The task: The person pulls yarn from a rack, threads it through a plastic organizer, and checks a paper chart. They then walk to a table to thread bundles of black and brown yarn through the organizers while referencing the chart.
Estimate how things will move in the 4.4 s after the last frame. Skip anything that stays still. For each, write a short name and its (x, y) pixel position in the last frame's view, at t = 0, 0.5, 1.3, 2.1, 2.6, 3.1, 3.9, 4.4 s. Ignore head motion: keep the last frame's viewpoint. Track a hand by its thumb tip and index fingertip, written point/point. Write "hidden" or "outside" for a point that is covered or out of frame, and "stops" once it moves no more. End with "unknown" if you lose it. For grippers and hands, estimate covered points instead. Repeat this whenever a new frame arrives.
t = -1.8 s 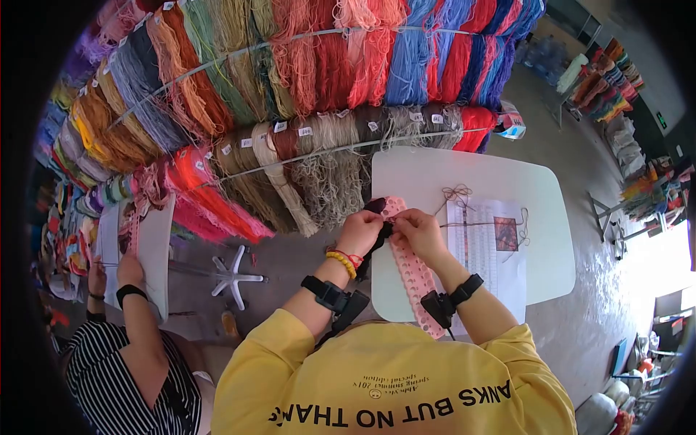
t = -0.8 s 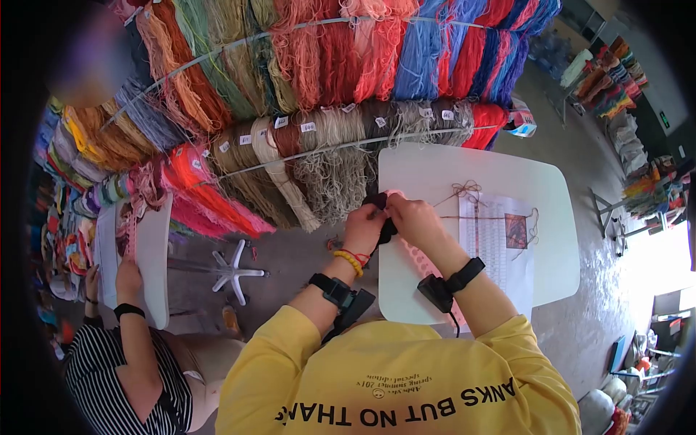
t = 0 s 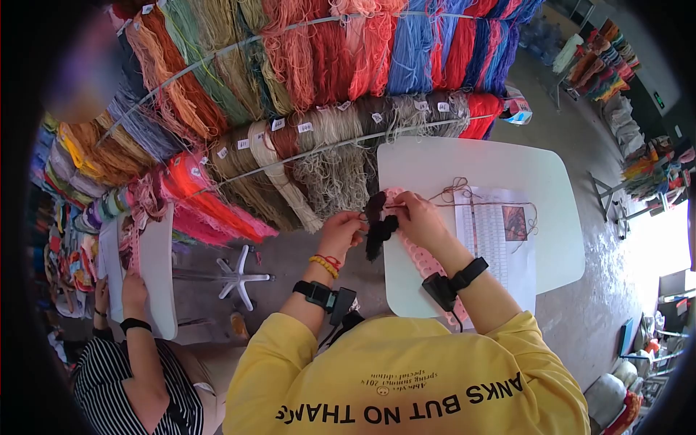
pink plastic yarn organizer with dark yarn bundles: (419, 257) (418, 256) (427, 255) (436, 256) (390, 212) hidden hidden hidden
brown yarn strand: (455, 191) (439, 193) hidden hidden hidden hidden hidden hidden
left hand: (360, 222)/(363, 218) (375, 215)/(389, 209) (233, 227)/(218, 217) (392, 229)/(399, 207) (223, 120)/(244, 100) (291, 10)/outside outside (345, 52)/(354, 27)
right hand: (402, 210)/(401, 201) (403, 213)/(405, 209) (404, 219)/(414, 193) outside unknown

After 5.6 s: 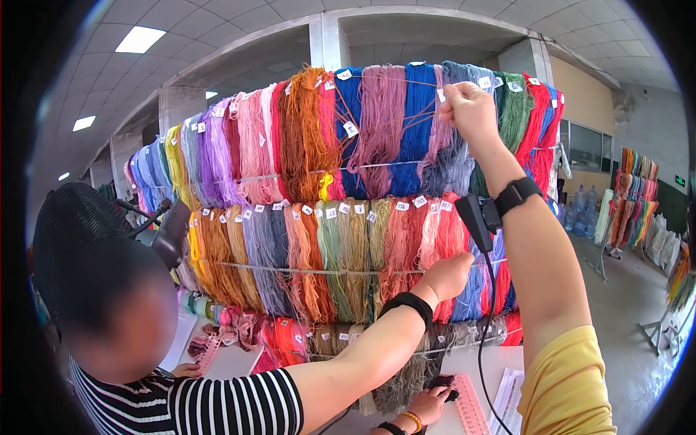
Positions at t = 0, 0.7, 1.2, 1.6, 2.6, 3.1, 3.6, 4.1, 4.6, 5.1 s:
pink plastic yarn organizer with dark yarn bundles: (470, 411) (471, 420) (509, 433) stops
orange yarn strand: (405, 96) (568, 146) (637, 185) (674, 215) (633, 410) (595, 420) (589, 426) (569, 424) (583, 409) (593, 407)
left hand: (441, 404)/(450, 388) (444, 405)/(448, 388) (509, 341)/(518, 319) (513, 341)/(518, 330) (649, 358)/(649, 351) (569, 349)/(569, 342) outside/(445, 430) outside/(502, 423) (548, 421)/(551, 417) (550, 416)/(552, 417)
right hand: (446, 87)/(443, 94) (636, 143)/(631, 145) unknown

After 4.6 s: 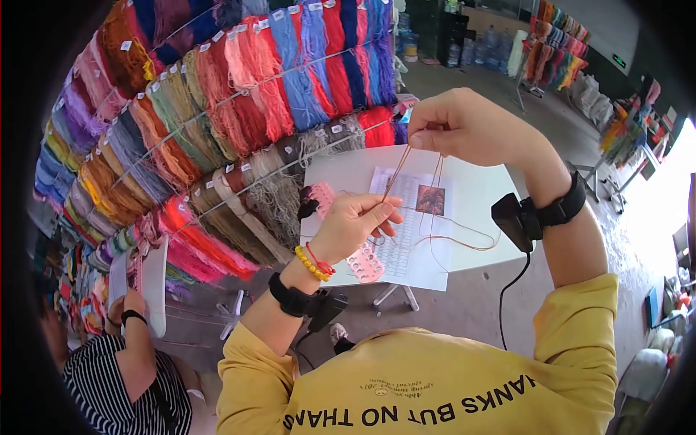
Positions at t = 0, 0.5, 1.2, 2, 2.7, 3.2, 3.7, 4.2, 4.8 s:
orange yarn strand: (435, 190) (455, 189) (473, 131) (530, 86) (528, 149) (454, 138) (388, 187) (410, 167) (413, 190)
left hand: (388, 207)/(399, 205) (386, 199)/(399, 204) (257, 170)/(265, 177) (272, 196)/(275, 202) (485, 220)/(482, 177) (370, 141)/(371, 159) (383, 156)/(378, 164) (337, 169)/(337, 177) (336, 215)/(337, 221)
right hand: (419, 142)/(422, 138) (444, 135)/(450, 137) (516, 103)/(517, 115) (606, 48)/(602, 60) unknown

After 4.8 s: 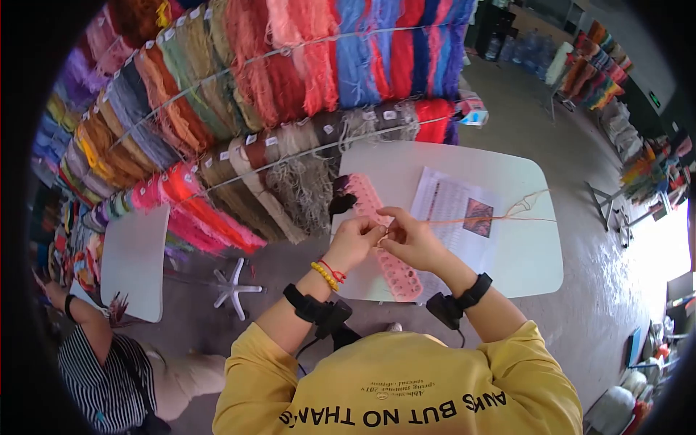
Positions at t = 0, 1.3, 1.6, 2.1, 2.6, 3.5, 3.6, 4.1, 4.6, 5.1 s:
orange yarn strand: (478, 219) (446, 198) (449, 199) (447, 201) (446, 202) (444, 197) (444, 197) (446, 197) (435, 187) (426, 192)
left hand: (384, 227)/(383, 232) (342, 185)/(345, 191) (342, 188)/(345, 194) (340, 194)/(346, 193) (347, 196)/(355, 198) (344, 188)/(350, 190) (344, 188)/(351, 191) (348, 189)/(354, 192) (318, 177)/(323, 177) (341, 188)/(354, 187)
right hand: (385, 244)/(381, 213) (364, 182)/(366, 181) (365, 180)/(367, 181) (365, 181)/(366, 180) (362, 187)/(362, 187) (366, 185)/(366, 182) (365, 186)/(365, 184) (362, 188)/(360, 185) (365, 194)/(366, 192) (360, 207)/(362, 196)

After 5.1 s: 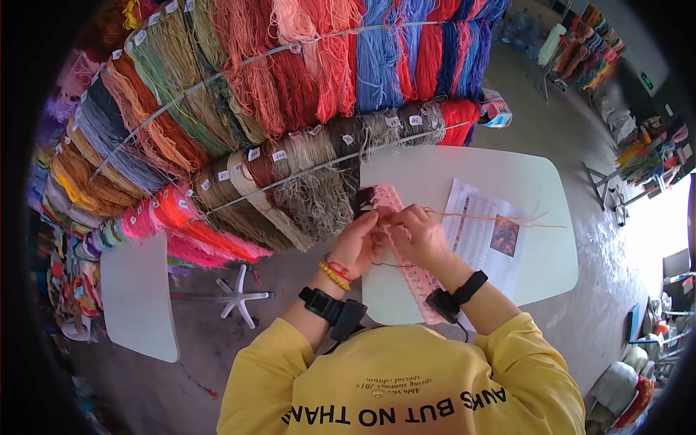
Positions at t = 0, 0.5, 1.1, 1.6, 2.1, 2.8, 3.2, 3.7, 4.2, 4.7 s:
pink plastic yarn organizer with dark yarn bundles: (411, 259) (394, 256) (412, 253) (346, 304) (298, 311) (256, 294) (262, 296) (281, 286) (288, 262) (366, 237)
orange yarn strand: (468, 215) (442, 235) (302, 275) hidden hidden hidden hidden hidden hidden hidden
left hand: (374, 213)/(388, 210) (323, 230)/(345, 234) (184, 328)/(172, 329) (326, 284)/(322, 270) (259, 294)/(268, 279) (219, 299)/(236, 298) (224, 303)/(228, 294) (239, 284)/(246, 271) (301, 294)/(304, 285) (274, 285)/(274, 276)
right hand: (396, 232)/(397, 220) (391, 248)/(392, 213) (404, 239)/(410, 197) (347, 312)/(318, 283) (283, 300)/(276, 288) (245, 296)/(241, 286) (249, 298)/(246, 289) (261, 287)/(259, 277) (278, 241)/(282, 237) (358, 196)/(358, 199)

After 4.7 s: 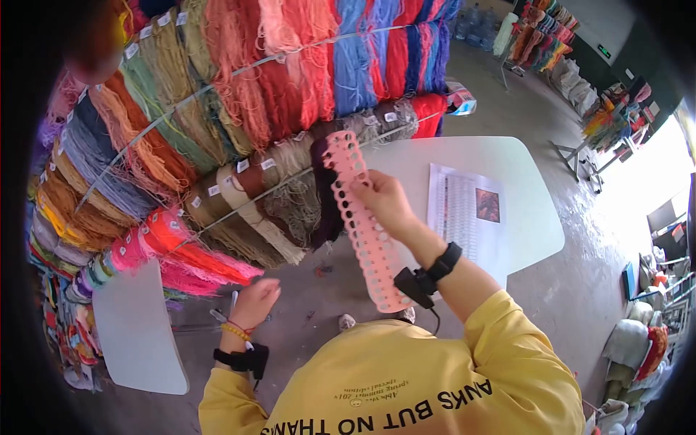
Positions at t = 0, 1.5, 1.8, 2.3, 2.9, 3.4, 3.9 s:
pink plastic yarn organizer with dark yarn bundles: (365, 222) (452, 227) stops
left hand: (278, 292)/(276, 284) (444, 215)/(426, 196) stops
right hand: (353, 185)/(352, 189) (497, 227)/(495, 200) (495, 229)/(490, 206) (473, 229)/(467, 204) (469, 228)/(469, 198) stops

